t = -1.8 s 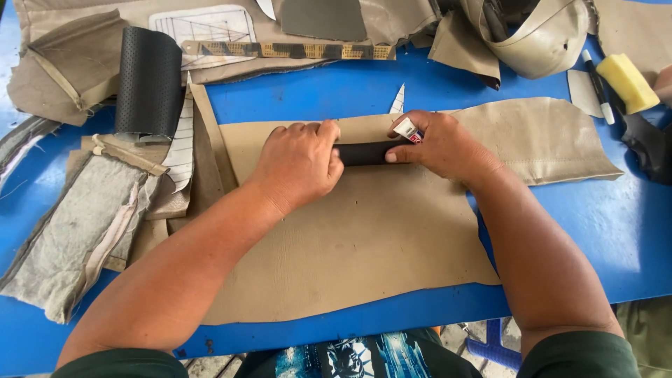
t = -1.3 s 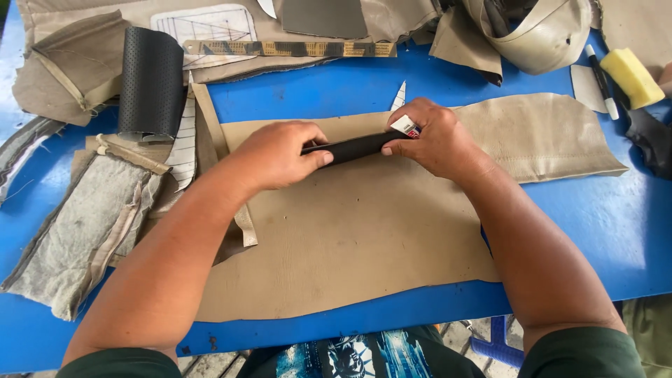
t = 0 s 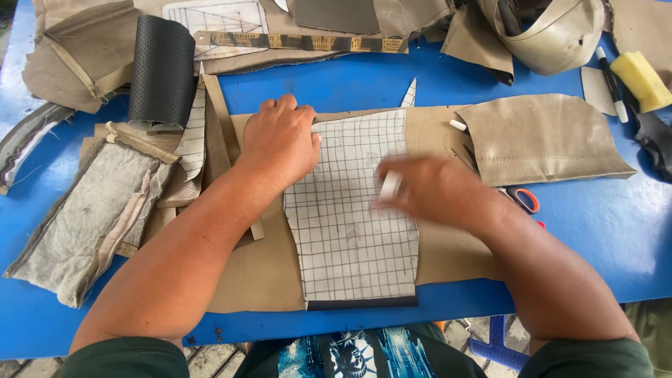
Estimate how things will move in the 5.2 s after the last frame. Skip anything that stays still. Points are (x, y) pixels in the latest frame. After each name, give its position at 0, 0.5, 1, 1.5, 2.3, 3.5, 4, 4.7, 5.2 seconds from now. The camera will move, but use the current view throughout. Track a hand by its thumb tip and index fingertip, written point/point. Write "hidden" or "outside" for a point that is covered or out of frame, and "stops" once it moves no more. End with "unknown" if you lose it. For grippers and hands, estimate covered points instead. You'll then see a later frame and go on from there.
black faux leather piece with white grid backing: (353, 208) (346, 130) (338, 125) (342, 139) (338, 135) (338, 130) (341, 123) stops
small white glue tube: (391, 187) (425, 105) (390, 180) (387, 205) (327, 219) (388, 199) (391, 174) (394, 179) (329, 151)
left hand: (314, 139)/(304, 123) (322, 98)/(303, 42) (324, 195)/(320, 181) (322, 251)/(317, 229) (298, 262)/(294, 243) (311, 214)/(309, 211) (314, 189)/(312, 176) (344, 245)/(336, 202) (348, 265)/(336, 200)
right hand: (374, 205)/(382, 184) (411, 106)/(416, 93) (381, 205)/(378, 182) (369, 227)/(369, 215) (317, 234)/(309, 220) (382, 241)/(381, 202) (385, 190)/(380, 169) (381, 197)/(384, 183) (317, 170)/(313, 151)

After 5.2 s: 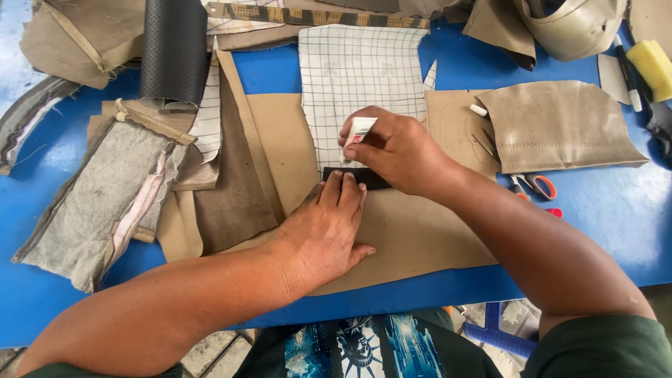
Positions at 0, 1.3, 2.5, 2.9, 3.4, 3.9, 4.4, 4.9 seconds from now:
black faux leather piece with white grid backing: (364, 105) (364, 100) (377, 116) (374, 113) (376, 119) (377, 111) (377, 110) (375, 94)
small white glue tube: (357, 134) (419, 148) (388, 145) (354, 149) (440, 162) (426, 155) (389, 143) (345, 129)
left hand: (370, 251)/(359, 186) (337, 161)/(338, 144) (378, 266)/(363, 189) (377, 267)/(361, 190) (382, 236)/(373, 181) (345, 162)/(345, 146) (384, 239)/(372, 169) (384, 235)/(373, 167)
right hand: (343, 154)/(340, 135) (406, 163)/(402, 142) (374, 166)/(375, 140) (344, 166)/(342, 140) (436, 169)/(425, 158) (413, 161)/(413, 145) (412, 142)/(431, 145) (324, 152)/(327, 128)

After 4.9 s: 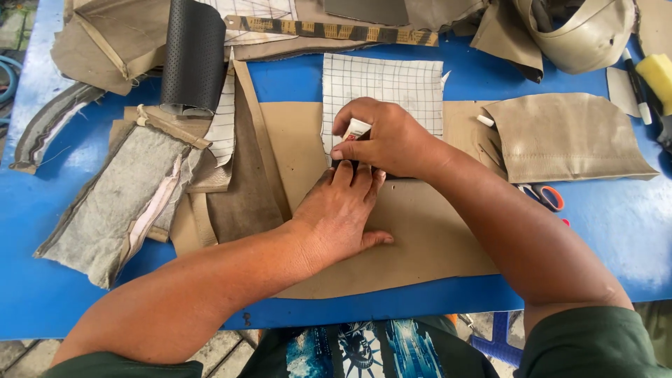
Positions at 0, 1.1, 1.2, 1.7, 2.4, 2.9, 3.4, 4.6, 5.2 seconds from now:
black faux leather piece with white grid backing: (382, 101) (383, 110) (383, 110) (391, 122) (375, 149) (388, 132) (390, 145) (385, 135) (386, 131)
small white glue tube: (353, 133) (436, 142) (429, 141) (430, 171) (402, 143) (344, 147) (461, 159) (455, 132) (347, 127)
left hand: (389, 238)/(379, 171) (356, 147)/(359, 134) (351, 144)/(352, 129) (357, 162)/(351, 164) (385, 268)/(379, 196) (387, 266)/(378, 197) (387, 232)/(388, 179) (387, 225)/(378, 171) (385, 239)/(375, 172)
right hand: (332, 155)/(336, 132) (422, 150)/(420, 140) (418, 149)/(419, 141) (416, 168)/(428, 165) (391, 146)/(376, 132) (326, 154)/(327, 153) (441, 168)/(440, 171) (436, 147)/(434, 138) (333, 144)/(334, 126)

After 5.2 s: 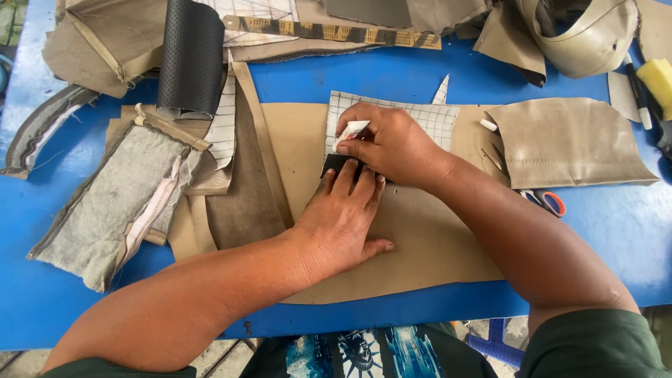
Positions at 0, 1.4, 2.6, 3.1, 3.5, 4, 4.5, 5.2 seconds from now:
black faux leather piece with white grid backing: (391, 136) (396, 130) (398, 157) (380, 164) (384, 156) (387, 149) (387, 147) (374, 152)
small white glue tube: (352, 132) (440, 142) (335, 146) (446, 143) (426, 152) (421, 135) (435, 114) (358, 110)
left hand: (389, 245)/(379, 177) (374, 164)/(372, 148) (377, 231)/(367, 191) (368, 211)/(373, 176) (356, 150)/(364, 137) (388, 200)/(384, 149) (380, 204)/(376, 151) (388, 231)/(374, 155)
right hand: (337, 150)/(338, 132) (426, 149)/(427, 137) (313, 155)/(311, 149) (425, 153)/(429, 161) (414, 168)/(416, 156) (408, 154)/(410, 137) (415, 117)/(420, 116) (339, 124)/(340, 116)

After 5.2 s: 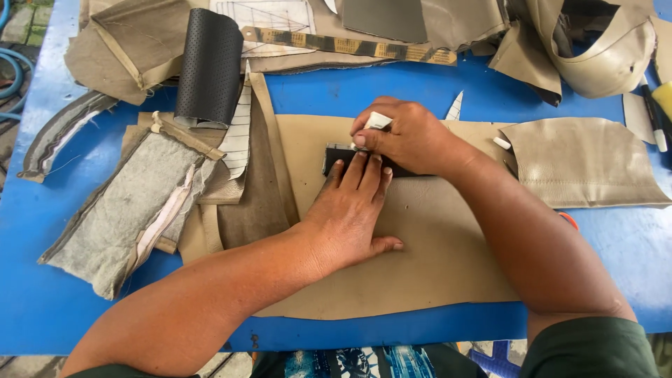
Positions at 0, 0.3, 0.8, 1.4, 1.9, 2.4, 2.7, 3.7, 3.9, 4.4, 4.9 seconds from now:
black faux leather piece with white grid backing: (386, 166) (393, 161) (393, 161) (390, 160) (404, 194) (388, 133) (353, 132) (379, 154) (386, 152) stops
small white glue tube: (373, 125) (435, 127) (481, 123) (448, 145) (451, 146) (483, 100) (416, 163) (402, 187) (415, 207) (391, 234) (408, 231)
left hand: (398, 246)/(386, 170) (397, 248)/(386, 171) (395, 240)/(387, 170) (357, 166)/(352, 150) (386, 191)/(377, 175) (379, 180)/(388, 187) (359, 204)/(366, 183) (366, 243)/(370, 238) (357, 241)/(361, 240) (347, 239)/(361, 230) (344, 250)/(358, 225)
right hand: (354, 138)/(354, 130) (415, 138)/(413, 133) (462, 140)/(460, 137) (429, 163)/(432, 158) (425, 173)/(426, 148) (460, 98)/(467, 79) (393, 177)/(395, 146) (391, 210)/(398, 195) (395, 231)/(392, 210) (374, 255)/(370, 234) (393, 251)/(389, 238)

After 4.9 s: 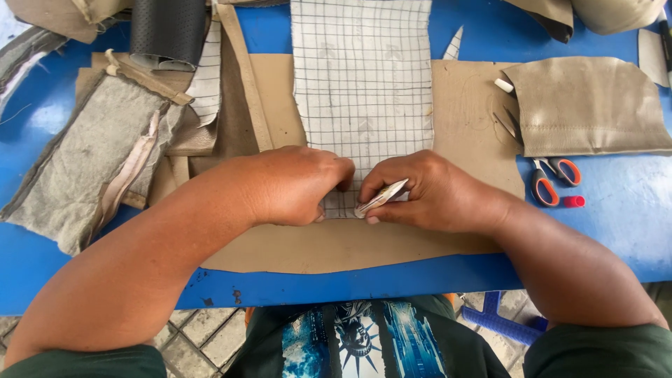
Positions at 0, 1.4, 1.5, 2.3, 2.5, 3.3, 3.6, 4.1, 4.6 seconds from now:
black faux leather piece with white grid backing: (363, 108) (358, 100) (357, 100) (363, 100) (360, 101) (361, 100) (357, 92) (357, 90) (359, 107)
small white glue tube: (382, 196) (408, 172) (408, 171) (360, 170) (356, 168) (406, 186) (408, 154) (398, 179) (417, 141)
left hand: (317, 217)/(333, 190) (328, 176)/(330, 165) (336, 194)/(341, 188) (378, 277)/(372, 192) (377, 276)/(370, 197) (348, 215)/(352, 193) (328, 168)/(327, 153) (349, 177)/(348, 177) (363, 251)/(352, 198)
right hand: (366, 218)/(361, 204) (401, 190)/(399, 169) (400, 191)/(400, 170) (355, 178)/(343, 159) (354, 174)/(341, 160) (405, 192)/(384, 185) (393, 164)/(399, 154) (389, 181)/(393, 166) (410, 161)/(398, 148)

